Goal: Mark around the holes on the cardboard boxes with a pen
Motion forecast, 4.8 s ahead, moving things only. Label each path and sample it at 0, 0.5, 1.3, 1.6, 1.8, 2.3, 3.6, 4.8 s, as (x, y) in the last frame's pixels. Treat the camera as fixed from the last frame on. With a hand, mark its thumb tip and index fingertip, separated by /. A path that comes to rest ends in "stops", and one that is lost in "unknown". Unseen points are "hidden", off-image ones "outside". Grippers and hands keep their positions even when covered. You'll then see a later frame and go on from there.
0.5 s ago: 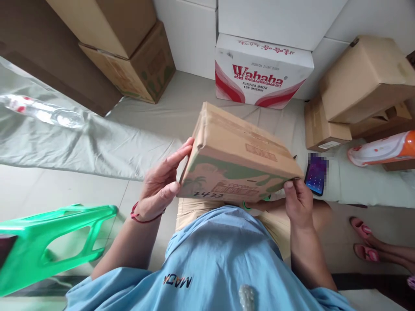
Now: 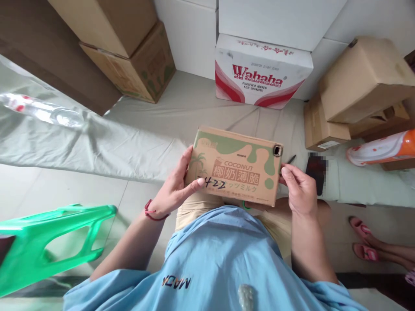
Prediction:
black-ink pen: (289, 161) (284, 162) (307, 138) (296, 135) (296, 135) (292, 134) (293, 137) (293, 141)
left hand: (203, 180)/(197, 147) (234, 205)/(253, 188) (251, 201)/(267, 172) stops
right hand: (282, 169)/(277, 165) (290, 161)/(284, 155) (291, 139)/(290, 140) (276, 139)/(275, 143) (277, 141)/(275, 146) (277, 139)/(274, 143) (278, 144)/(274, 148) (283, 147)/(278, 150)

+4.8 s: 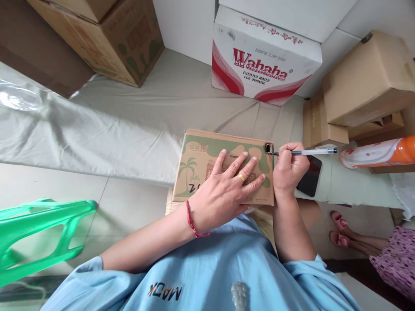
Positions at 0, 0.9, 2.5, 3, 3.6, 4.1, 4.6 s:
black-ink pen: (305, 152) (280, 165) hidden hidden hidden (282, 161) (282, 161)
black smartphone: (311, 176) (311, 176) (292, 180) (271, 182) (285, 179) (304, 176) (305, 174)
left hand: (250, 207)/(265, 178) (244, 202)/(259, 181) (225, 200)/(232, 169) (226, 202)/(233, 171) (228, 204)/(232, 171) unknown
right hand: (285, 151)/(280, 154) (287, 163)/(283, 153) (265, 194)/(304, 177) (251, 196)/(287, 175) (262, 192)/(296, 173) (292, 180)/(307, 180) (276, 177)/(269, 160)

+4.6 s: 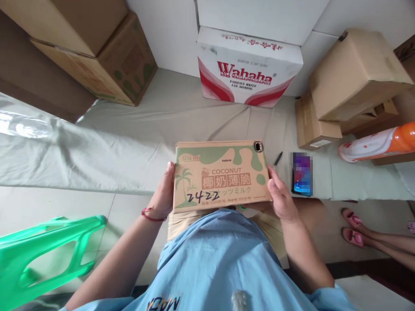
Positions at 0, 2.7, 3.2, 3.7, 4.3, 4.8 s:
green-printed coconut cardboard box: (222, 175) (396, 36) stops
small plain cardboard box: (75, 23) hidden hidden hidden (237, 168) (223, 166)
right hand: (268, 179)/(263, 161) (307, 173)/(318, 167) (307, 175)/(309, 174) (283, 173)/(284, 161) (285, 169)/(279, 156) (255, 197)/(282, 174)

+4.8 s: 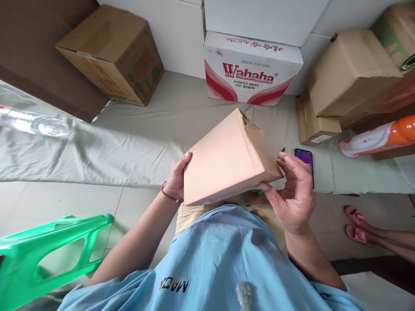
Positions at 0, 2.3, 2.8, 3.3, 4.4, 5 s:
small plain cardboard box: (230, 158) (257, 161) (248, 168) (246, 151) (244, 146) (244, 144)
black-ink pen: (282, 151) hidden hidden hidden (344, 128) (303, 112)
left hand: (192, 153)/(204, 155) (211, 187)/(205, 165) (204, 145)/(206, 151) (216, 174)/(207, 151) (249, 170)/(262, 155) (251, 169)/(263, 155)

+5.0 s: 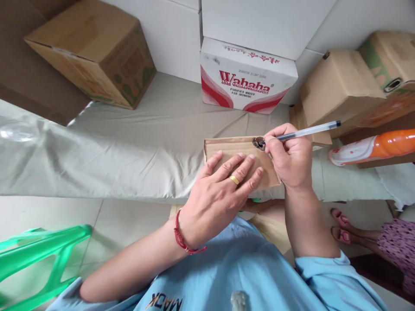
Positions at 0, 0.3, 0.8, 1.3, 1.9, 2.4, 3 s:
right hand: (268, 137)/(266, 144) (264, 137)/(264, 145) (262, 129)/(263, 139) (262, 129)/(262, 139) (264, 130)/(263, 142) (263, 132)/(262, 144) (271, 135)/(267, 145)

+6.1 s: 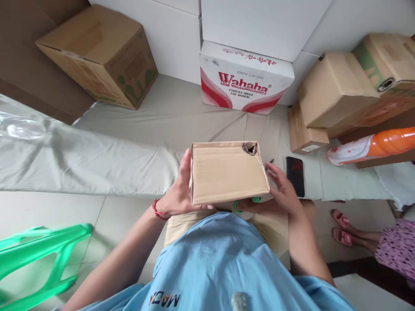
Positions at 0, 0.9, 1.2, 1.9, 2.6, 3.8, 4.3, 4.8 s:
small plain cardboard box: (229, 173) (232, 175) (239, 145) (239, 129) (237, 129) (249, 175) (296, 134) (292, 117)
black smartphone: (295, 176) (297, 186) (307, 175) (283, 159) (281, 151) (296, 181) stops
left hand: (213, 206)/(186, 151) (218, 210)/(191, 157) (222, 183)/(203, 124) (230, 160)/(214, 104) (229, 161)/(213, 106) (223, 169)/(233, 168) (240, 170)/(238, 160) (219, 177)/(218, 173)
right hand: (263, 183)/(266, 164) (287, 189)/(302, 188) (293, 182)/(309, 171) (254, 170)/(292, 154) (248, 163)/(292, 143) (293, 220)/(284, 171) (286, 163)/(316, 143) (277, 139)/(304, 125)

